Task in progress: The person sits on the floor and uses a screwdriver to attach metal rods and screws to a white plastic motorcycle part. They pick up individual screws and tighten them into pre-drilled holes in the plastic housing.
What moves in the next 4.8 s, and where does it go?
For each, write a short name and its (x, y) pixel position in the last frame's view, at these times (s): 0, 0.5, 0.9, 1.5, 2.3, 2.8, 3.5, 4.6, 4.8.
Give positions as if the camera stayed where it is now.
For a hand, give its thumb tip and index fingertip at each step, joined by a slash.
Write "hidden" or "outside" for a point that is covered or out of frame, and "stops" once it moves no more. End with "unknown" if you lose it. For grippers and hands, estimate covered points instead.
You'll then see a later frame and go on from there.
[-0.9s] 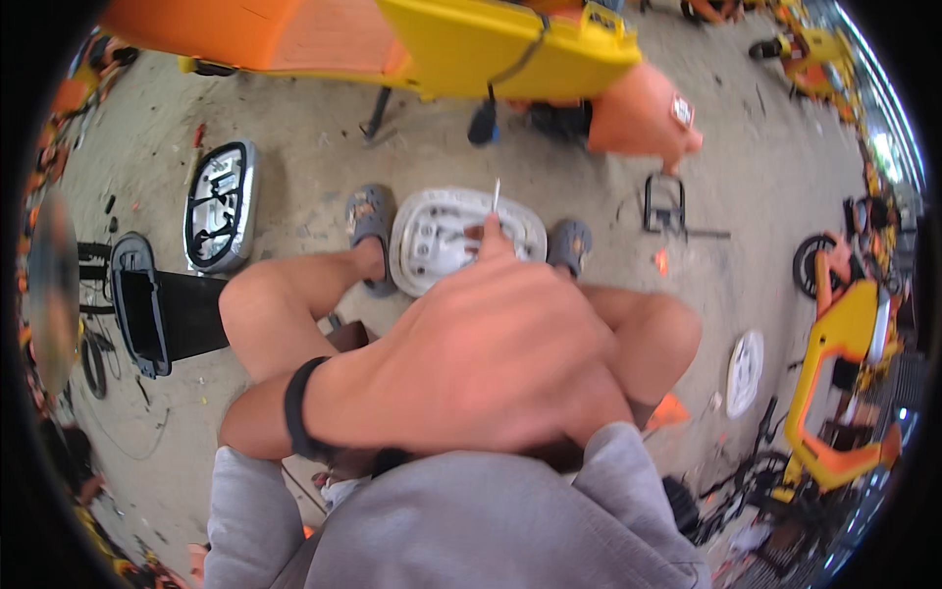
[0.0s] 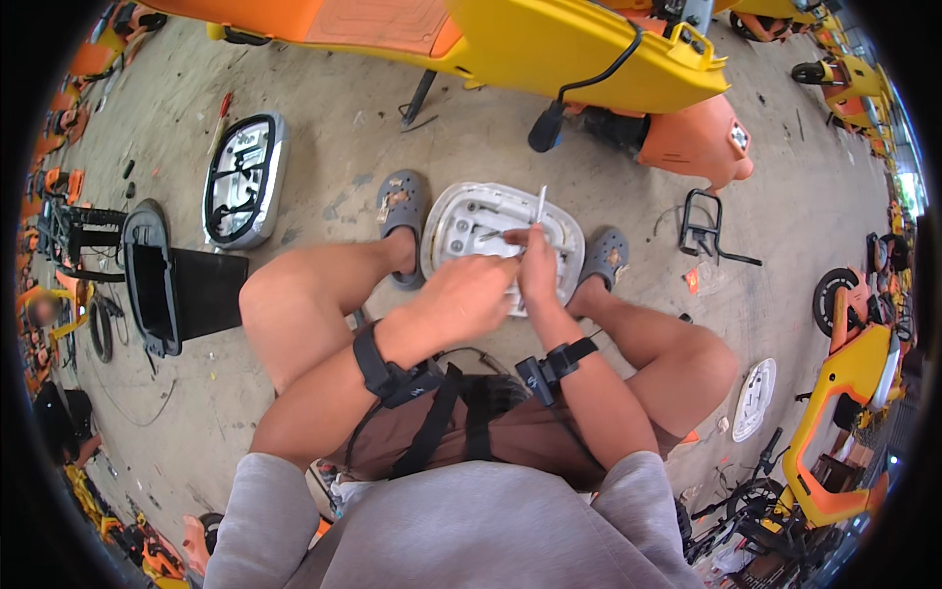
thin white stick: (542, 203) (493, 270) (495, 224) hidden hidden (529, 205) (533, 206) (525, 167) (511, 166)
left hand: (511, 307)/(510, 284) (519, 316)/(506, 257) (500, 285)/(486, 249) (480, 294)/(490, 277) (472, 260)/(465, 244) (472, 267)/(458, 250) (468, 268)/(455, 256) (440, 251)/(460, 244) (435, 250)/(452, 244)
right hand: (538, 223)/(504, 237) (498, 236)/(485, 246) (497, 248)/(501, 225) (494, 269)/(494, 268) (516, 251)/(533, 259) (545, 224)/(558, 231) (544, 226)/(556, 230) (538, 185)/(539, 202) (520, 188)/(522, 212)

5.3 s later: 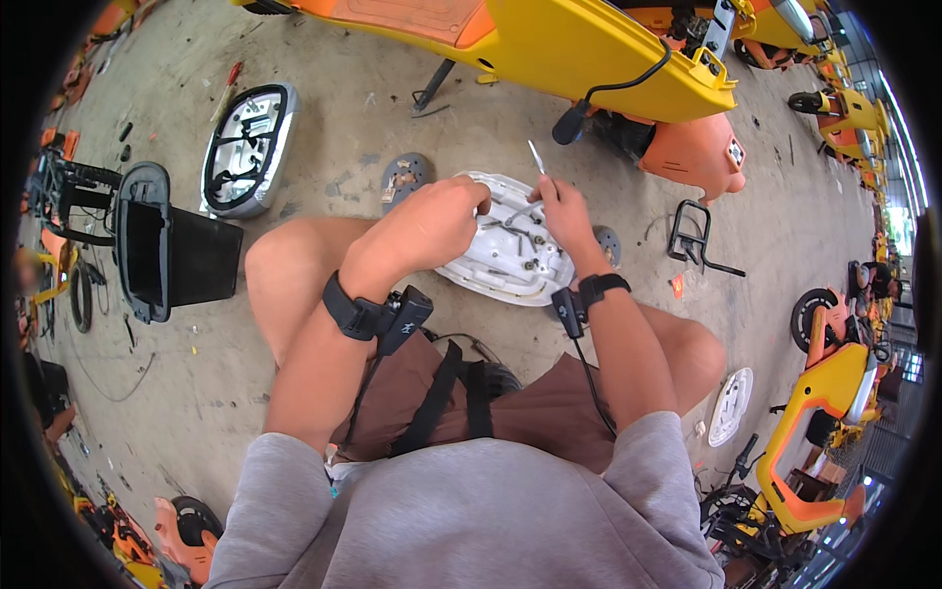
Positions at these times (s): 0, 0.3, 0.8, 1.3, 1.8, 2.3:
thin white stick: (536, 156) (561, 171) (515, 182) (504, 185) hidden hidden
bent metal wrench: (518, 215) (518, 215) (490, 235) (484, 230) (488, 217) (492, 205)
left hand: (463, 213)/(477, 213) (460, 215)/(469, 217) (448, 216)/(458, 218) (448, 216)/(461, 216) (463, 200)/(484, 171) (467, 206)/(476, 181)
right hand: (543, 178)/(537, 198) (564, 192)/(554, 208) (527, 205)/(521, 227) (512, 209)/(505, 230) (477, 213)/(484, 201) (486, 215)/(503, 204)

